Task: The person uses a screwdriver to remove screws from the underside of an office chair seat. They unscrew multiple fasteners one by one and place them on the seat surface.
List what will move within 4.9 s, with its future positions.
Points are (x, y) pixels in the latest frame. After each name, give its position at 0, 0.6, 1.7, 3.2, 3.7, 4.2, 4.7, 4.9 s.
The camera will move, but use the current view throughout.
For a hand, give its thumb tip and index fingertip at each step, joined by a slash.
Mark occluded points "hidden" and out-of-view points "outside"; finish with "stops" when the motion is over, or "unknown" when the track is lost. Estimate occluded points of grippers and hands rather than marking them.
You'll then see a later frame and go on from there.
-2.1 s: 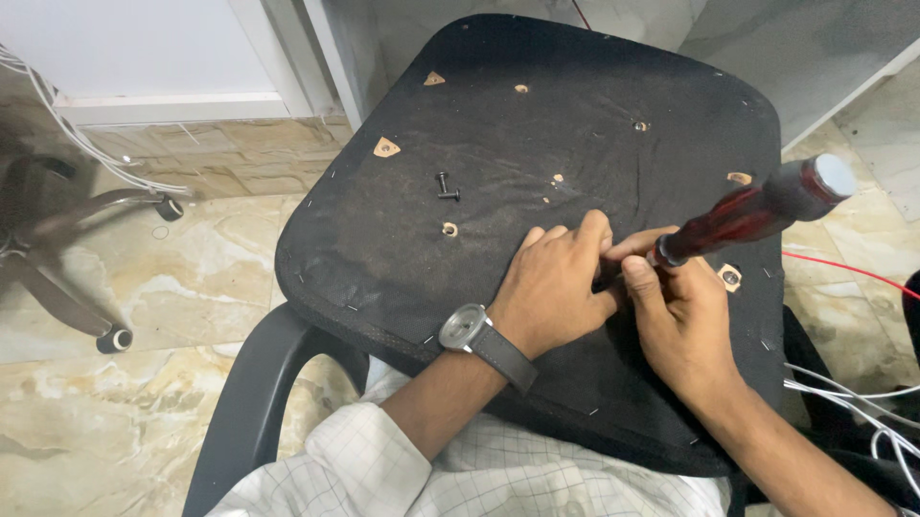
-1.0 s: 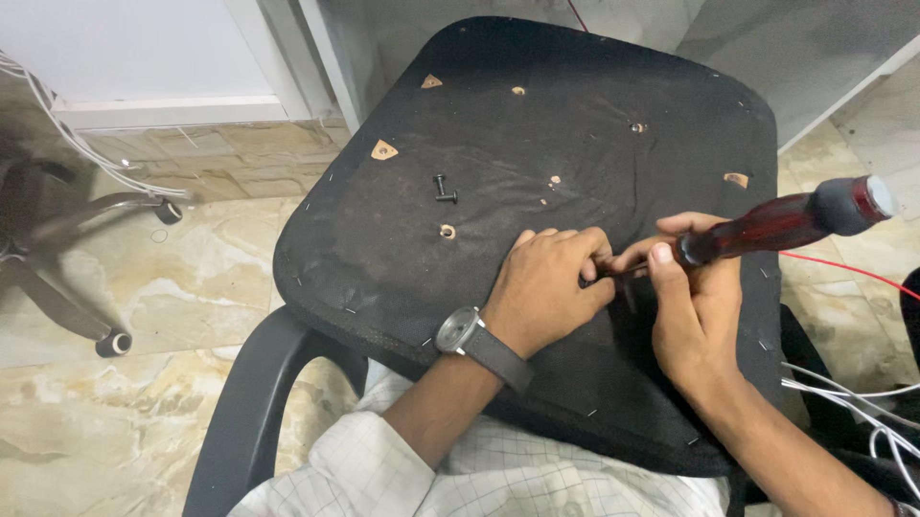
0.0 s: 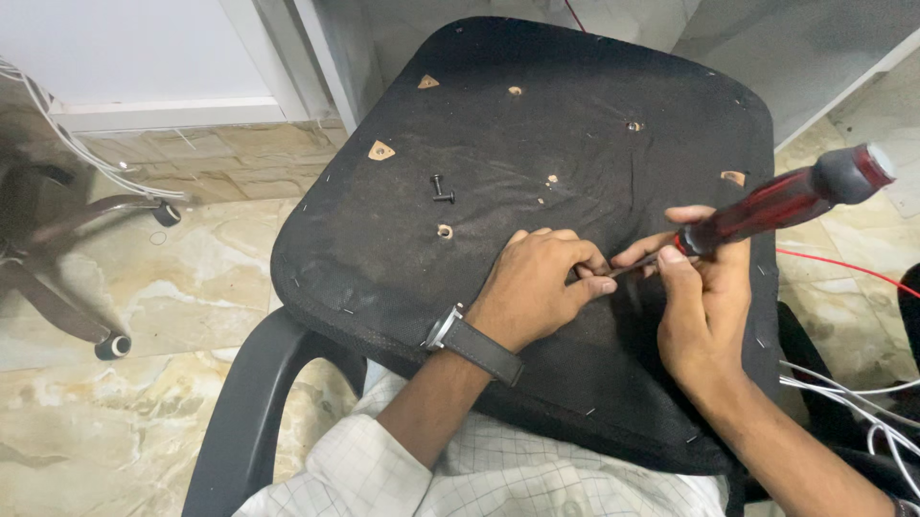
red and black handled screwdriver: (755, 211) (743, 207) (709, 229) (668, 238) (676, 233) (686, 221) (728, 234) (761, 252)
left hand: (614, 286)/(603, 278) (609, 290)/(595, 283) (613, 294)/(588, 284) (604, 294)/(596, 278) (601, 290)/(591, 272) (593, 295)/(586, 270) (600, 288)/(588, 269) (600, 295)/(591, 276)
right hand: (671, 251)/(676, 211) (647, 250)/(679, 198) (623, 269)/(625, 258) (601, 279)/(612, 271) (606, 275)/(618, 258) (611, 276)/(609, 264) (605, 271)/(615, 268) (633, 261)/(639, 262)

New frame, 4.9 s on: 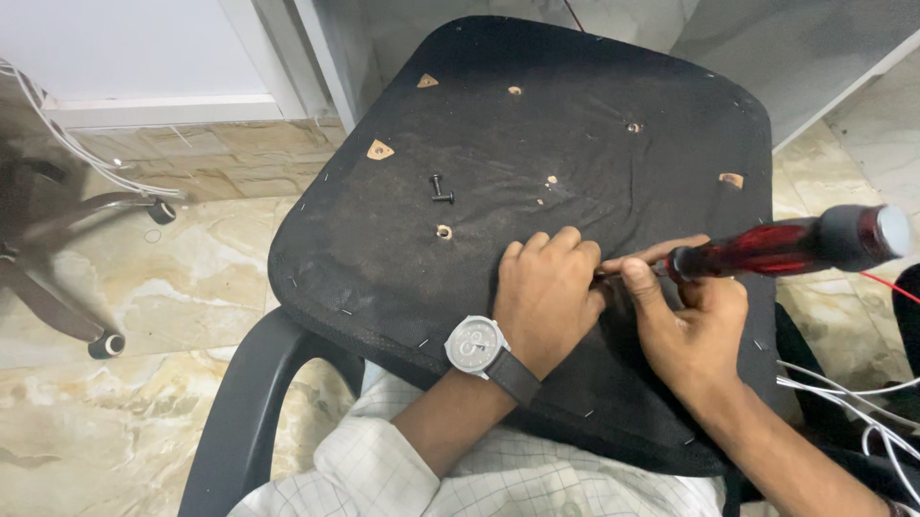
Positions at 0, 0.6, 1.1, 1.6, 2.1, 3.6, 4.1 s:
red and black handled screwdriver: (759, 251) (720, 234) (679, 252) (653, 251) (656, 249) (655, 237) (645, 241)
right hand: (631, 260)/(638, 261) (611, 268)/(623, 267) (590, 285)/(603, 281) (591, 290)/(595, 278) (601, 292)/(606, 288) (598, 276)/(615, 270) (603, 284)/(611, 274)

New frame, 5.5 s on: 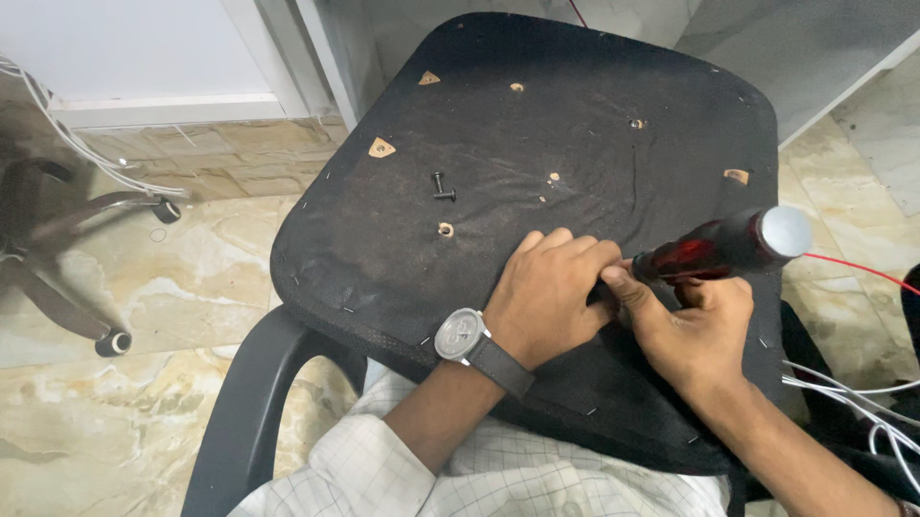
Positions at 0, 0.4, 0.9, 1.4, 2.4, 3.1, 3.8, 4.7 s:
red and black handled screwdriver: (699, 254) (680, 257) (680, 249) (683, 230) (689, 215) (674, 233) (676, 239) (685, 215)
left hand: (622, 297)/(614, 273) (622, 301)/(613, 269) (612, 298)/(607, 261) (611, 289)/(605, 266) (612, 295)/(600, 255) (610, 291)/(600, 245) (614, 293)/(601, 252) (607, 295)/(601, 255)

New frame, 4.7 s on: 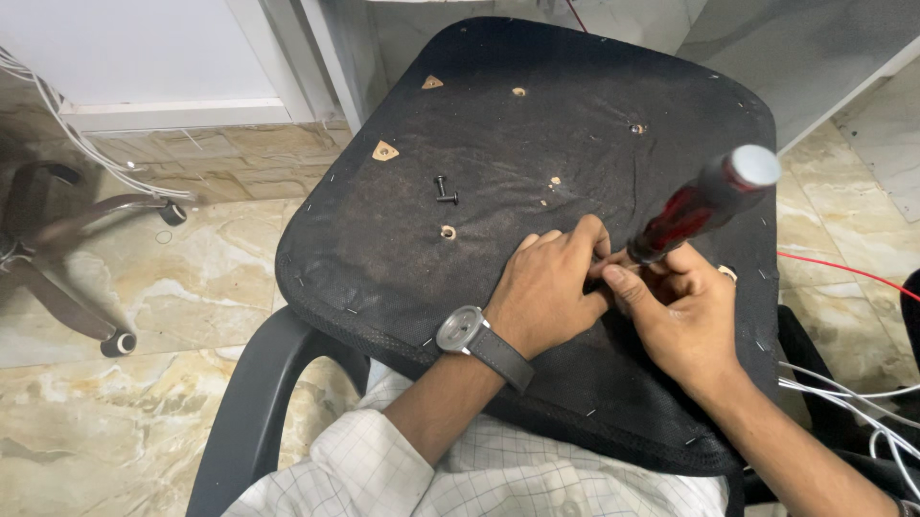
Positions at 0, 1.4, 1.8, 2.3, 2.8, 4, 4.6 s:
red and black handled screwdriver: (683, 217) (747, 196) (721, 200) (765, 195) (762, 193) (745, 188) (758, 192)
left hand: (606, 296)/(600, 256) (609, 292)/(586, 282) (593, 289)/(585, 272) (595, 287)/(588, 270) (595, 311)/(569, 278) (606, 295)/(591, 277) (601, 292)/(591, 284)
right hand: (612, 270)/(615, 258) (652, 248)/(653, 244) (634, 257)/(634, 253) (656, 245)/(658, 240) stops

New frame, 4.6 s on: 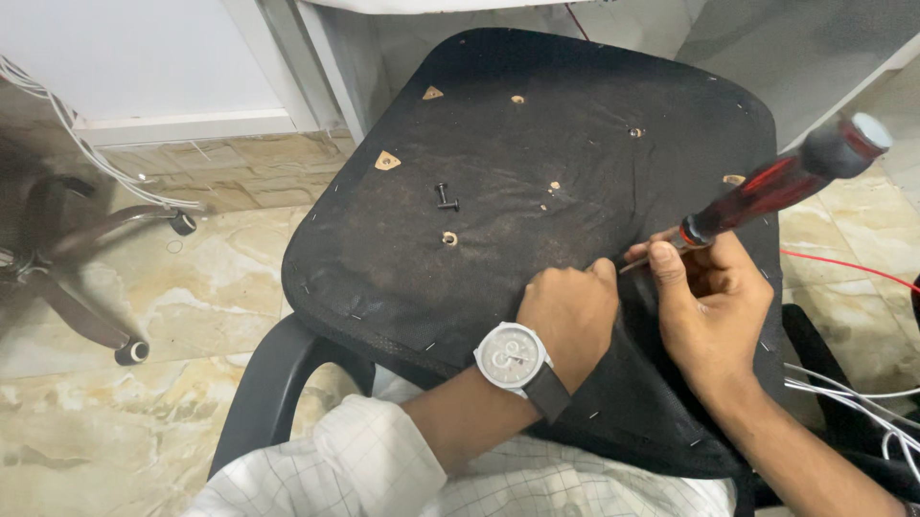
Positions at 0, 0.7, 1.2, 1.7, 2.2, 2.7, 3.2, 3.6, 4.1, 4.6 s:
red and black handled screwdriver: (756, 194) (764, 197) (769, 198) (794, 199) (787, 200) (791, 199) (796, 198) (797, 199) (764, 184) (777, 232)
left hand: (603, 296)/(593, 288) (588, 296)/(597, 282) (599, 288)/(598, 274) (591, 318)/(577, 283) (599, 323)/(574, 291) (601, 291)/(611, 280) (583, 299)/(623, 281) (596, 294)/(615, 277) (599, 302)/(600, 281) (603, 295)/(586, 282)
right hand: (659, 243)/(661, 240) (659, 242)/(662, 238) (663, 243)/(666, 241) (674, 237)/(676, 235) (673, 238)/(677, 234) (676, 237)/(679, 237) (677, 235)/(680, 235) (677, 231)/(680, 235) (666, 238)/(677, 240) (669, 241)/(673, 232)

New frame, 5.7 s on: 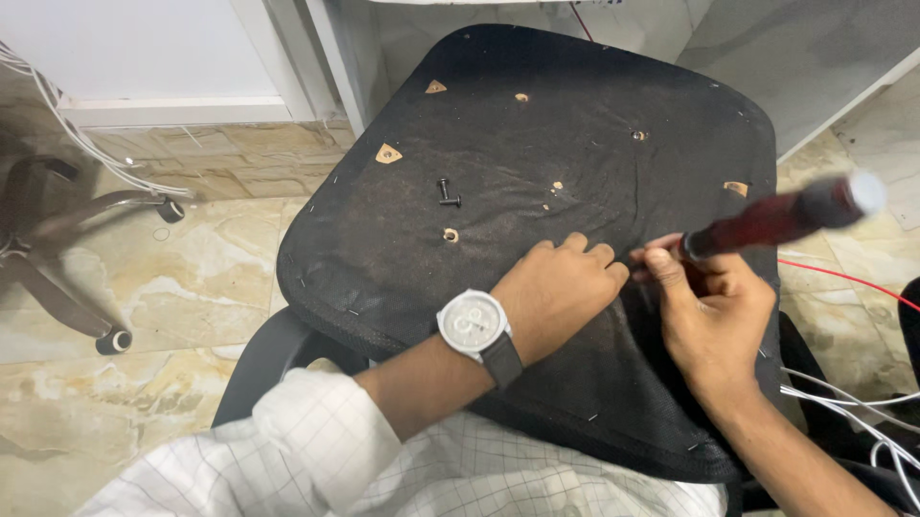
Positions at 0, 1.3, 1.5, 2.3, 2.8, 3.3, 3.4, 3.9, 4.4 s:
red and black handled screwdriver: (759, 225) (752, 198) (761, 204) (708, 229) (705, 239) (705, 246) (696, 239) (687, 235) (694, 219)
right hand: (656, 249)/(657, 246) (667, 241)/(673, 244) (670, 239)/(675, 244) (625, 274)/(633, 269) (622, 274)/(632, 267) (620, 273)/(631, 267) (616, 276)/(630, 270) (613, 280)/(621, 270) (616, 277)/(618, 268)

